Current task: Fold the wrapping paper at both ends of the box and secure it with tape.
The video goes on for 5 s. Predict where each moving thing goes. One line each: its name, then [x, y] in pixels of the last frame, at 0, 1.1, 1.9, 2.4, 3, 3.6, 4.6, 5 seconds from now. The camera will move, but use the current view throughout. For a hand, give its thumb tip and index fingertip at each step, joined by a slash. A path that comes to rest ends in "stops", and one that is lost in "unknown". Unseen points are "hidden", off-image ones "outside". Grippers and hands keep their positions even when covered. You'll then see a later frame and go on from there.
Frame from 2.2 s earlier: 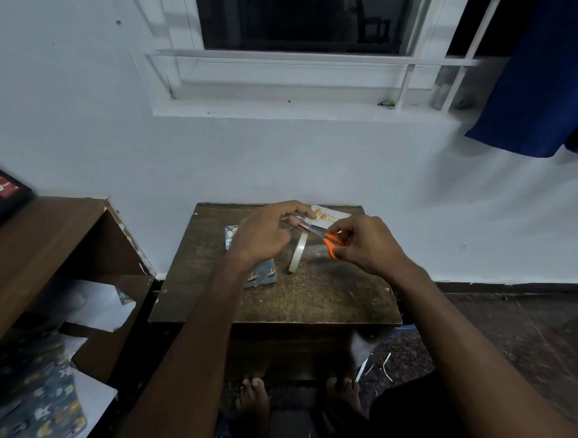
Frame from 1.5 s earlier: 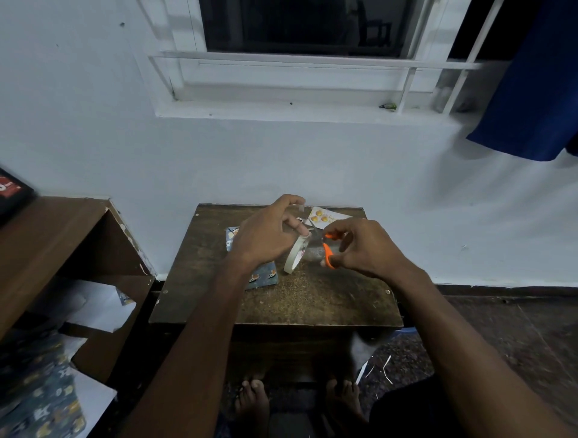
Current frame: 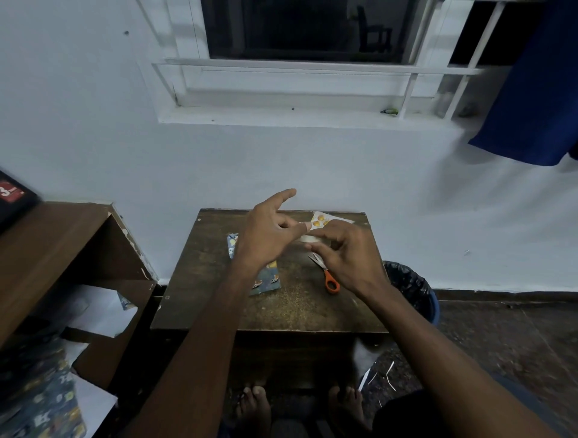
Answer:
roll of clear tape: [310, 240] hidden hidden hidden [329, 262] [329, 262] [329, 262] [320, 264]
left hand: [310, 222]/[294, 194] [244, 175]/[254, 161] [221, 207]/[244, 223] [245, 235]/[245, 232] [246, 236]/[248, 238] [250, 239]/[248, 235] [232, 231]/[237, 221] [241, 208]/[256, 191]
right hand: [306, 242]/[304, 231] [256, 271]/[260, 230] [260, 260]/[253, 240] [259, 262]/[260, 248] [258, 264]/[265, 250] [259, 262]/[254, 252] [256, 263]/[262, 223] [256, 278]/[267, 229]

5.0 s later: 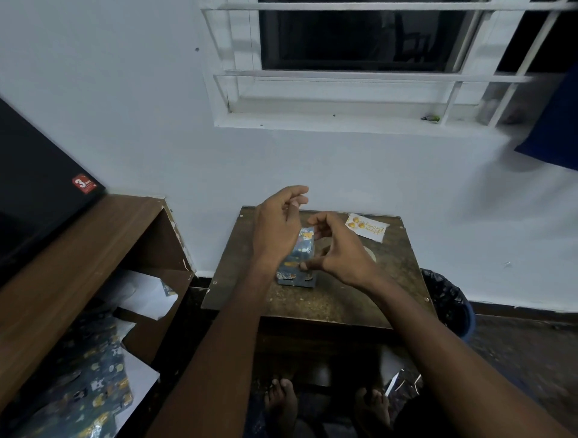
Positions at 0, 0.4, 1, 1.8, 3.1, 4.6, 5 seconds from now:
roll of clear tape: [361, 258] [353, 260] [354, 241] [352, 248] [356, 258] stops
left hand: [289, 203]/[303, 189] [324, 215]/[341, 205] [338, 225]/[348, 220] [351, 220]/[352, 218] [347, 220]/[347, 218] [339, 217]/[339, 220] [333, 216]/[339, 222]
right hand: [299, 269]/[310, 225] [343, 266]/[343, 238] [357, 247]/[358, 247] [357, 239]/[356, 232] [350, 242]/[343, 239] stops

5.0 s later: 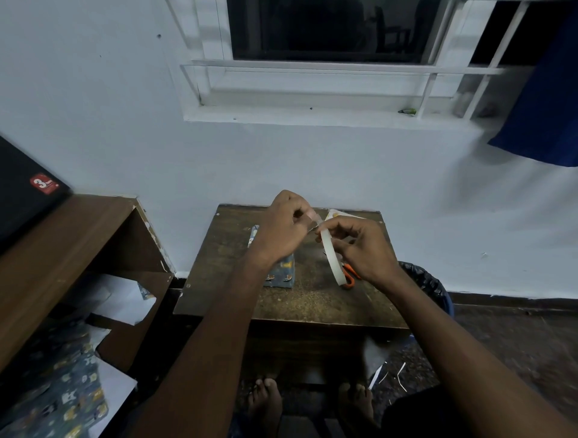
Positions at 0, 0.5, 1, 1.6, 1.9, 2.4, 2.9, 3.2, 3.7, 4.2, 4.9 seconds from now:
orange-handled scissors: [346, 270] [346, 270] [346, 270] [346, 270] [346, 270] [346, 269] [365, 243] [356, 243] [348, 239] [346, 241] [349, 274]
roll of clear tape: [333, 256] [333, 251] [326, 258] [325, 263] [318, 256] [332, 258] [342, 259] [339, 259] [335, 261] [327, 260] [332, 263]
left hand: [309, 214]/[315, 220] [326, 209]/[326, 209] [320, 210]/[318, 210] [326, 233]/[325, 217] [320, 227]/[321, 214] [301, 218]/[322, 213] [300, 222]/[324, 216] [302, 222]/[326, 217] [307, 221]/[332, 218] [319, 238]/[314, 192] [328, 237]/[319, 192]
right hand: [326, 242]/[318, 233] [328, 231]/[321, 224] [328, 244]/[319, 235] [327, 245]/[319, 229] [350, 261]/[343, 256] [351, 265]/[354, 258] [368, 258]/[360, 243] [356, 262]/[350, 241] [352, 255]/[344, 234] [350, 256]/[342, 237] [352, 265]/[346, 248]

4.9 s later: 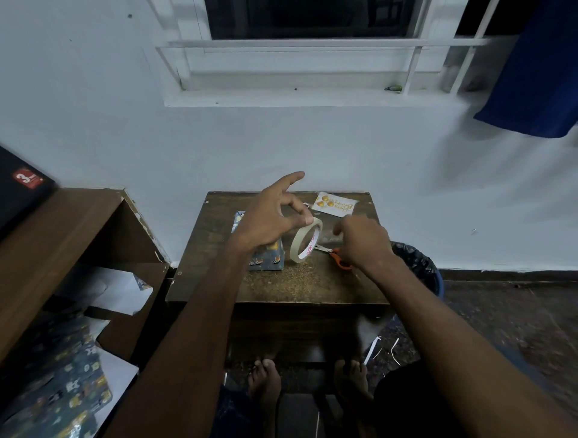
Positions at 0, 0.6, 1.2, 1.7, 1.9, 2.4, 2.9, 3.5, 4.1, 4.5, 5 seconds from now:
box wrapped in blue patterned paper: [265, 250] [265, 250] [265, 250] [265, 250] [265, 250] [272, 228] [275, 233] [273, 232] [272, 228] [273, 229] [271, 243]
left hand: [314, 218]/[304, 174] [314, 212]/[298, 168] [301, 187]/[284, 162] [272, 161]/[273, 153] [261, 160]/[284, 156] [265, 187]/[283, 191] [262, 191]/[282, 206] [276, 202]/[283, 201] [276, 206]/[269, 186] [256, 193]/[265, 187] [278, 185]/[289, 164]
right hand: [340, 246]/[335, 229] [307, 228]/[309, 235] [322, 246]/[320, 235] [284, 257]/[292, 218] [267, 250]/[278, 209] [260, 239]/[284, 208] [279, 208]/[282, 210] [282, 211]/[291, 214] [286, 219]/[292, 217] [267, 247]/[281, 212] [290, 244]/[290, 199]

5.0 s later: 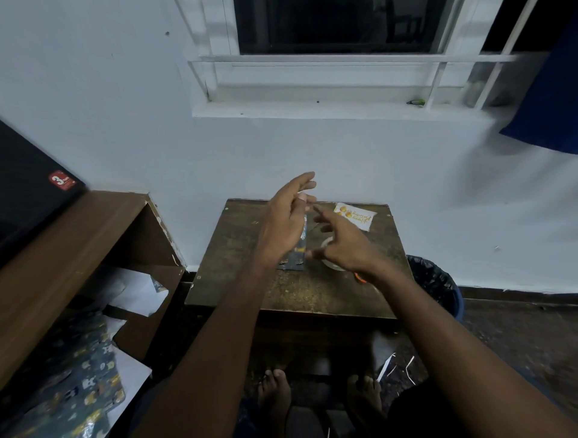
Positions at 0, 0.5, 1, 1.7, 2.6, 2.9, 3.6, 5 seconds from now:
orange-handled scissors: [359, 275] [359, 275] [359, 275] [359, 275] [359, 275] [359, 275] [355, 261] [350, 223]
roll of clear tape: [336, 253] [337, 254] [333, 228] [339, 238] [343, 239] [339, 244] [332, 244] [333, 240]
left hand: [300, 194]/[311, 174] [316, 210]/[331, 205] [321, 211]/[329, 206] [336, 223]/[337, 215] [328, 203]/[330, 197] [337, 217]/[334, 200] [316, 217]/[330, 200] [336, 225]/[340, 201]
right hand: [309, 253]/[310, 209] [337, 266]/[334, 256] [342, 235]/[341, 233] [336, 229]/[330, 229] [347, 225]/[342, 232] [342, 228]/[331, 231] [355, 260]/[363, 258] [355, 238]/[347, 220]

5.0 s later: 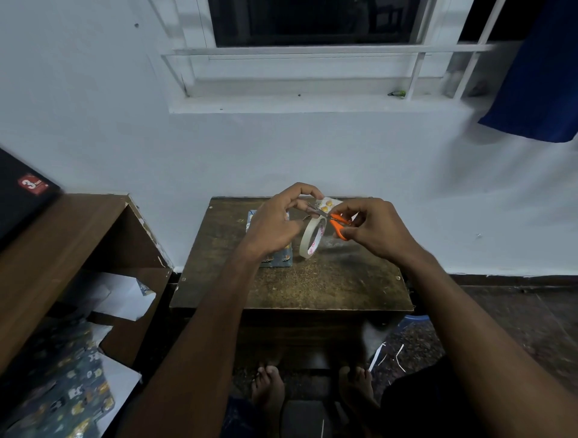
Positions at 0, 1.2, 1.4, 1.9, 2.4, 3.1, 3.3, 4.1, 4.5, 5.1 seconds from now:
orange-handled scissors: [331, 219] [342, 250] [339, 254] [339, 261] [339, 261] [339, 261] [339, 261] hidden hidden hidden
roll of clear tape: [313, 237] [308, 244] [311, 243] [310, 250] [315, 234] [320, 246] [316, 251] stops
box wrapped in blue patterned paper: [275, 250] [275, 250] [275, 250] [275, 250] [275, 250] [275, 250] [275, 250] [278, 235] stops
left hand: [319, 221]/[323, 196] [318, 222]/[303, 182] [317, 224]/[306, 184] [318, 220]/[302, 178] [318, 210]/[298, 174] [296, 203]/[281, 165] [288, 189]/[270, 162] [266, 214]/[233, 179] [270, 222]/[264, 191] [261, 226]/[276, 208]
right hand: [340, 232]/[331, 214] [345, 253]/[347, 250] [347, 253]/[349, 250] [313, 234]/[309, 232] [316, 229]/[313, 219] [315, 268]/[322, 248] [289, 255]/[298, 220] [304, 220]/[287, 202] [287, 217]/[281, 207] [289, 209]/[282, 207]

